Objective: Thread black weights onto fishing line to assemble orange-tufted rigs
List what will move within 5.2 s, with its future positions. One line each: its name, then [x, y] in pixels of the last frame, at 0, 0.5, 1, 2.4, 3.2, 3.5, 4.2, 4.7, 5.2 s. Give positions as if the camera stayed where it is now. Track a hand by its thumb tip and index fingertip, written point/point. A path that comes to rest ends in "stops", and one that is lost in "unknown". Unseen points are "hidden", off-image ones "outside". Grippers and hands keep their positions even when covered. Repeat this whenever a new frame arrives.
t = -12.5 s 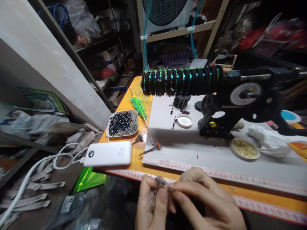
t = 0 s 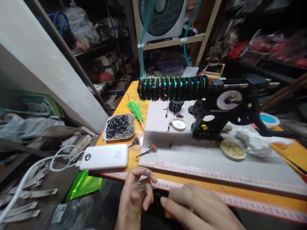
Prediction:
orange-tufted wire bundle: [148, 151] [148, 151] [148, 151] [154, 173] [144, 192] [146, 200] [157, 192] [156, 182] [160, 172]
gray-tipped wire bundle: [143, 179] [138, 168] [162, 163] [141, 178] [129, 193] [129, 200] [142, 190] [141, 181] [144, 173]
small black weight with swivel: [170, 145] [170, 145] [170, 145] [160, 154] [167, 164] [168, 164] [171, 164] [170, 161] [172, 159]
left hand: [135, 189]/[149, 179] [143, 164]/[146, 168] [183, 169]/[174, 177] [162, 175]/[160, 173] [152, 187]/[151, 194] [147, 196]/[154, 199] [164, 190]/[162, 193] [162, 179]/[162, 184] [162, 167]/[161, 178]

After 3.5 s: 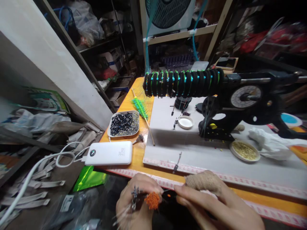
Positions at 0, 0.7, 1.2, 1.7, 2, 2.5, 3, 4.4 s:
orange-tufted wire bundle: [151, 201] [163, 193] [162, 182] [166, 172] [146, 162] [155, 158] stops
gray-tipped wire bundle: [134, 199] [147, 189] [146, 179] [149, 172] [135, 170] [131, 170] [161, 168] [154, 169]
small black weight with swivel: [174, 163] [177, 164] [176, 161] [177, 160] [167, 151] [172, 141] stops
left hand: [153, 196]/[160, 200] [170, 190]/[168, 193] [168, 179]/[168, 185] [168, 167]/[167, 178] [149, 159]/[149, 162] [144, 162]/[140, 151] [169, 165]/[174, 172] [159, 163]/[162, 178]

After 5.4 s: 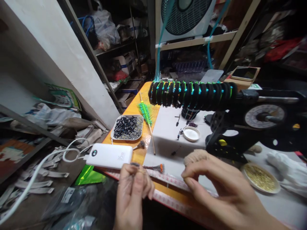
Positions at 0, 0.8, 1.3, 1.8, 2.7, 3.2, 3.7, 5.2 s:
gray-tipped wire bundle: [133, 171] [144, 174] [116, 129] [119, 137] [155, 171] [155, 172] [156, 171] [154, 174]
left hand: [138, 170]/[140, 179] [149, 170]/[155, 181] [125, 133]/[124, 133] [137, 135]/[134, 139] [173, 169]/[169, 183] [176, 175]/[171, 186] [174, 173]/[172, 184] [176, 177]/[172, 188]

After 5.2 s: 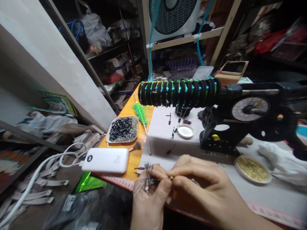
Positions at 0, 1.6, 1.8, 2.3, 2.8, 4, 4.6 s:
gray-tipped wire bundle: [148, 175] hidden [151, 173] [161, 179] [150, 182] [125, 170] [145, 168]
right hand: [174, 178]/[169, 184] [174, 201]/[164, 208] [178, 181]/[177, 193] [173, 179]/[169, 189] [175, 173]/[172, 184] [183, 170]/[183, 181] [178, 171]/[175, 183]

